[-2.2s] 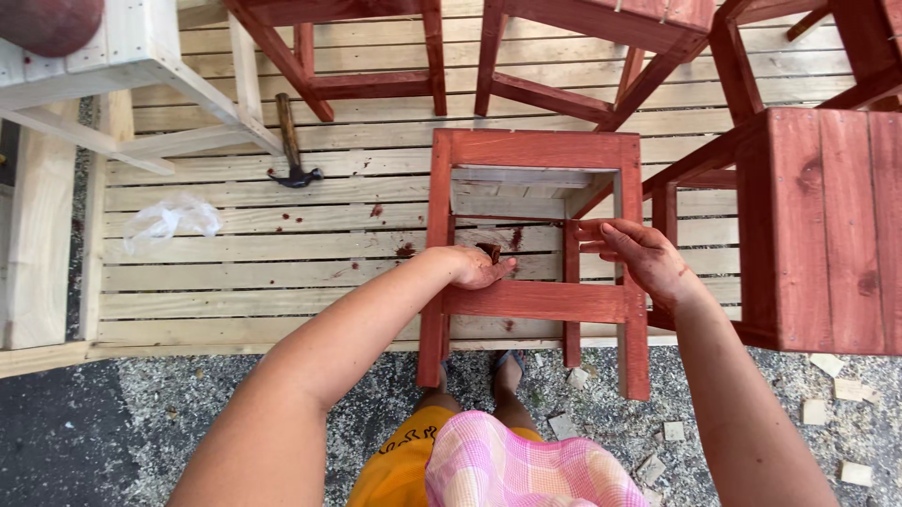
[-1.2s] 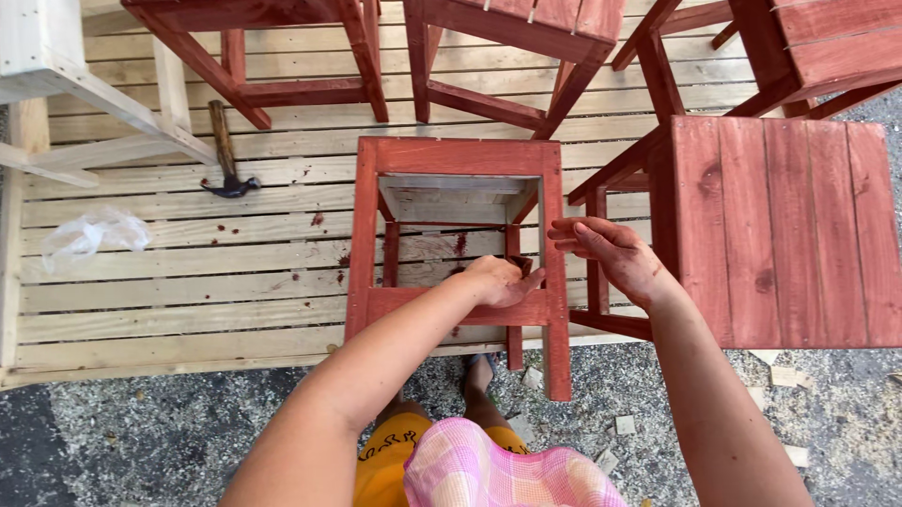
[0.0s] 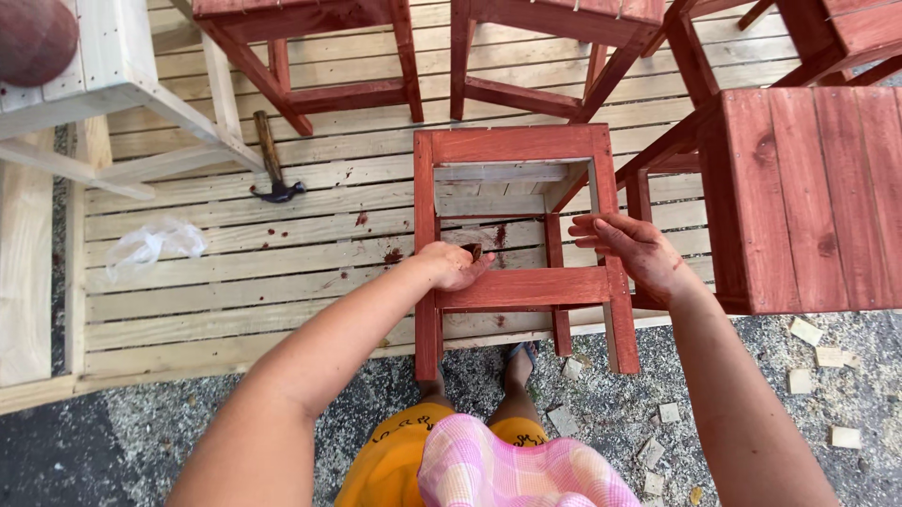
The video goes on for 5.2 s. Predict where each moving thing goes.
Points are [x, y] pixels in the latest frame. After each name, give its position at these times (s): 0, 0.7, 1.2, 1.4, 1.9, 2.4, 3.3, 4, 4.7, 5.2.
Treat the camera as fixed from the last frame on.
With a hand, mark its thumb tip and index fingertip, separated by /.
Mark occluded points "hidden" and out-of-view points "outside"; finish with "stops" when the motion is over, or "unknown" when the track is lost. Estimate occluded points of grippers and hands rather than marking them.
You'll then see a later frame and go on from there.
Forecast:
dark red stain-soaked rag: [472, 253] [562, 254] [555, 203] [556, 208] [562, 219] [548, 201] [555, 214] [560, 252] [562, 246] [548, 242]
left hand: [496, 257]/[460, 283] [603, 221]/[598, 248] [583, 173]/[585, 213] [597, 200]/[588, 246] [605, 195]/[604, 243] [592, 160]/[595, 204] [604, 184]/[599, 228] [585, 228]/[578, 244] [595, 241]/[585, 264] [589, 205]/[596, 235]
right hand: [599, 222]/[578, 220] [673, 204]/[646, 207] [671, 196]/[643, 201] [671, 198]/[643, 203] [676, 196]/[650, 200] [692, 202]/[663, 206] [683, 200]/[654, 203] [712, 215]/[680, 215] [709, 220]/[678, 221] [694, 211]/[666, 214]

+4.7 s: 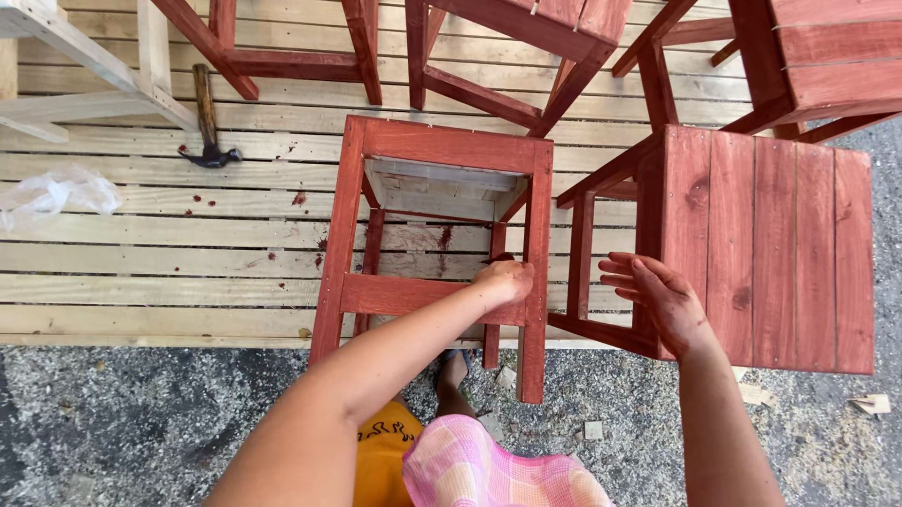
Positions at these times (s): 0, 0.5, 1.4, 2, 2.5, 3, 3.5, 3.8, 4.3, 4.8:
dark red stain-soaked rag: [503, 261] [489, 255] hidden hidden hidden [473, 278] [434, 261] [408, 249] [451, 221] [446, 225]
left hand: [535, 261]/[524, 281] [535, 223]/[538, 255] [546, 269]/[526, 286] [526, 280]/[518, 293] [542, 281]/[526, 292] [476, 271]/[466, 277] [400, 261]/[389, 258] [422, 225]/[421, 234] [516, 151]/[516, 169] [463, 165]/[461, 171]
right hand: [637, 260]/[610, 255] [626, 248]/[602, 246] [622, 240]/[599, 237] [616, 267]/[592, 262] [607, 263]/[584, 256] [617, 261]/[595, 253] [554, 258]/[533, 250] [476, 241]/[466, 223] [470, 212]/[464, 204] [525, 203]/[495, 181]

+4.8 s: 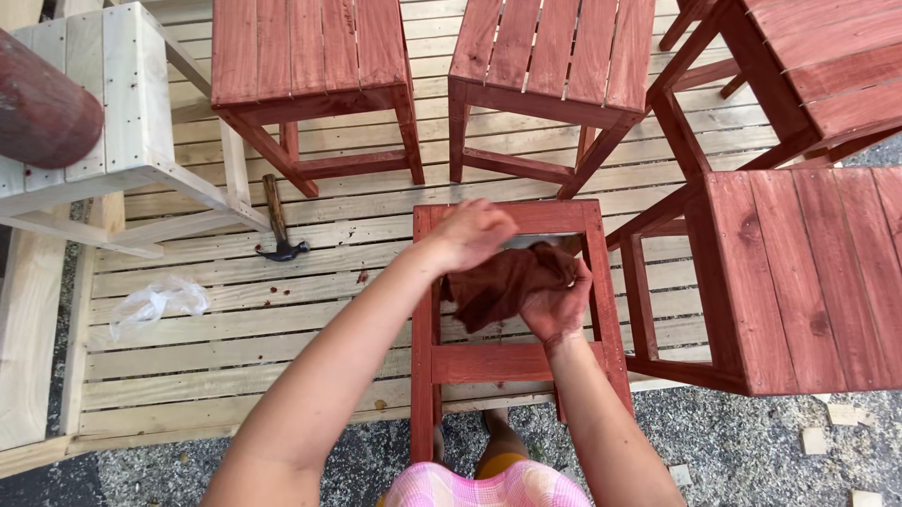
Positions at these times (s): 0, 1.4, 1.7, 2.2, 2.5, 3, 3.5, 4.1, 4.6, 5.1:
dark red stain-soaked rag: [507, 284] [545, 247] [551, 248] [540, 248] [541, 245] [541, 259] [537, 257] [533, 264] [536, 247] [446, 261]
left hand: [517, 230]/[512, 234] [396, 229]/[398, 228] [370, 231]/[375, 229] [377, 236]/[385, 236] [381, 234]/[391, 232] [379, 231]/[392, 232] [397, 240]/[408, 242] [407, 239]/[417, 239] [380, 243]/[389, 244] [353, 254]/[367, 256]
right hand: [578, 255]/[546, 239] [546, 211]/[542, 214] [534, 222]/[533, 225] [557, 221]/[557, 225] [572, 196]/[572, 197] [531, 242]/[535, 233] [547, 232]/[534, 228] [535, 254]/[551, 240] [520, 221]/[521, 223] [430, 250]/[426, 254]

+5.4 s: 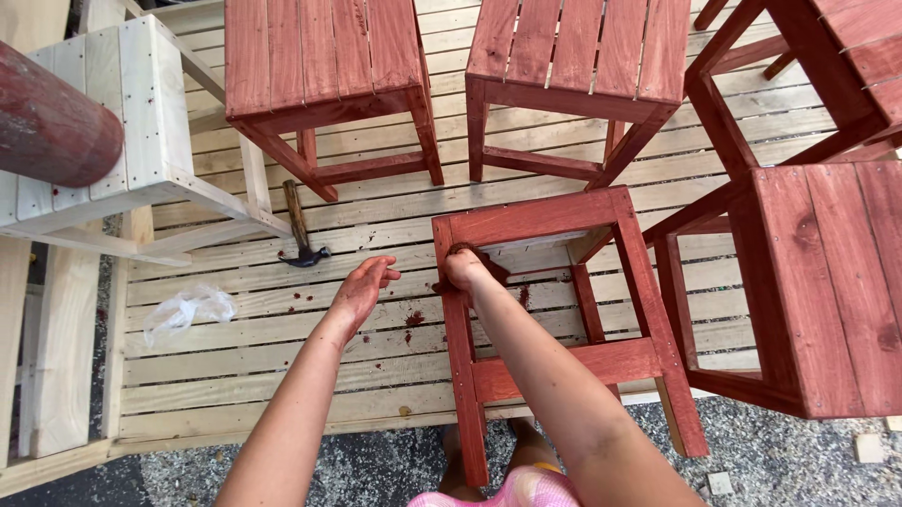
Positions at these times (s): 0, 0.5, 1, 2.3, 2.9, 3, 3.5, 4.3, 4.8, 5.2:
dark red stain-soaked rag: [469, 266] [478, 256] [458, 255] [560, 245] [534, 253] [554, 250] [561, 250] [491, 261] [567, 239] [472, 254]
left hand: [383, 260]/[395, 261] [361, 263]/[372, 260] [350, 270]/[364, 270] [367, 257]/[378, 257] [384, 245]/[395, 247] [389, 242]/[402, 246] [405, 233]/[413, 236] [353, 259]/[366, 258] [368, 260]/[379, 260] [389, 277]/[393, 272]
right hand: [439, 262]/[432, 268] [483, 224]/[480, 227] [448, 266]/[444, 251] [586, 218]/[587, 211] [562, 231]/[568, 226] [574, 230]/[578, 226] [576, 227]/[582, 218] [511, 227]/[512, 229] [545, 209]/[553, 209] [455, 253]/[457, 239]

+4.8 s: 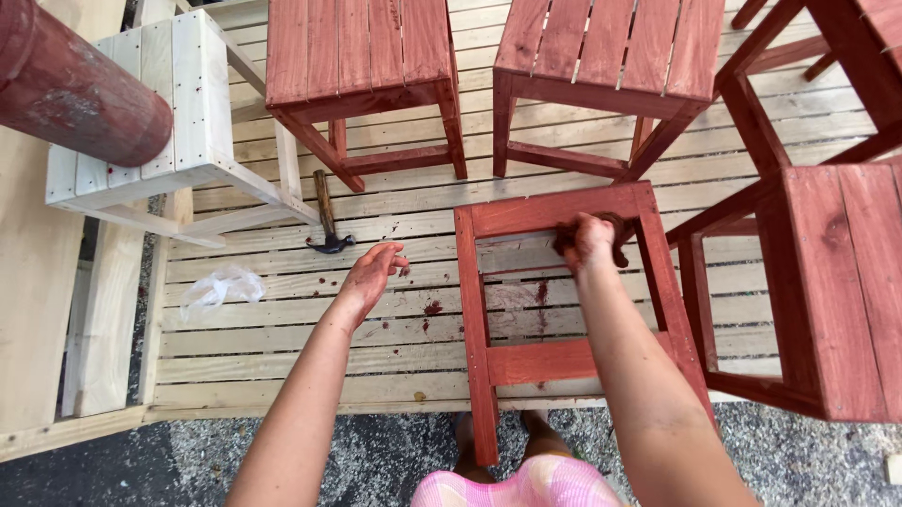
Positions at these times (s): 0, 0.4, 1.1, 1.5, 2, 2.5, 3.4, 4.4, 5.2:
dark red stain-soaked rag: [589, 235] [493, 247] [524, 223] [560, 255] [731, 255] [628, 172] [438, 228] [629, 174] [669, 294]
left hand: [390, 248]/[401, 250] [410, 265]/[414, 262] [516, 258]/[509, 221] [549, 232]/[564, 222] [624, 258]/[618, 227] [468, 263]/[431, 230] [404, 265]/[381, 242] [478, 264]/[460, 239] [507, 297]/[493, 270]
right hand: [568, 205]/[576, 205] [475, 245]/[478, 231] [560, 241]/[537, 221] [622, 265]/[629, 237] [768, 254]/[777, 227] [643, 175]/[654, 133] [426, 252]/[415, 234] [619, 200]/[619, 160] [651, 311]/[667, 291]

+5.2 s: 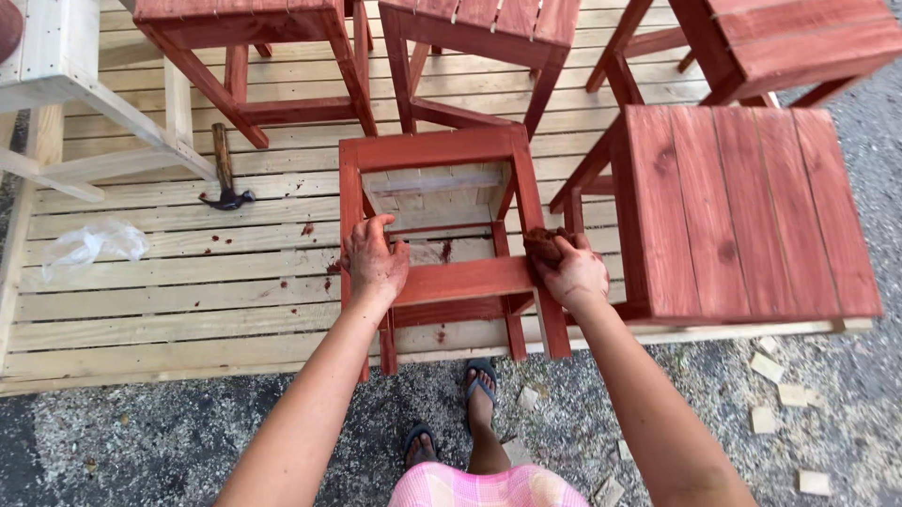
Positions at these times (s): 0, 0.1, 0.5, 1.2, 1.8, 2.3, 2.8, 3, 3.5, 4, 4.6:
dark red stain-soaked rag: [550, 246] [557, 277] [596, 317] [525, 137] [551, 212] [587, 336] [544, 241] [536, 247] [408, 265] [488, 311] [408, 320]
left hand: [401, 248]/[389, 220] [403, 256]/[391, 228] [398, 257]/[388, 228] [354, 224]/[340, 203] [358, 235]/[348, 213] [360, 260]/[350, 239] [313, 270]/[300, 251] [297, 275]/[286, 258] [260, 293]/[251, 274] [339, 287]/[324, 271] [351, 302]/[344, 293]
right hand: [534, 262]/[549, 245] [543, 296]/[560, 276] [584, 321]/[598, 277] [513, 144]/[523, 132] [534, 223]/[545, 209] [574, 350]/[581, 328] [528, 249]/[535, 232] [518, 262]/[530, 247] [385, 280]/[395, 264] [506, 295]/[517, 286] [394, 340]/[396, 331]

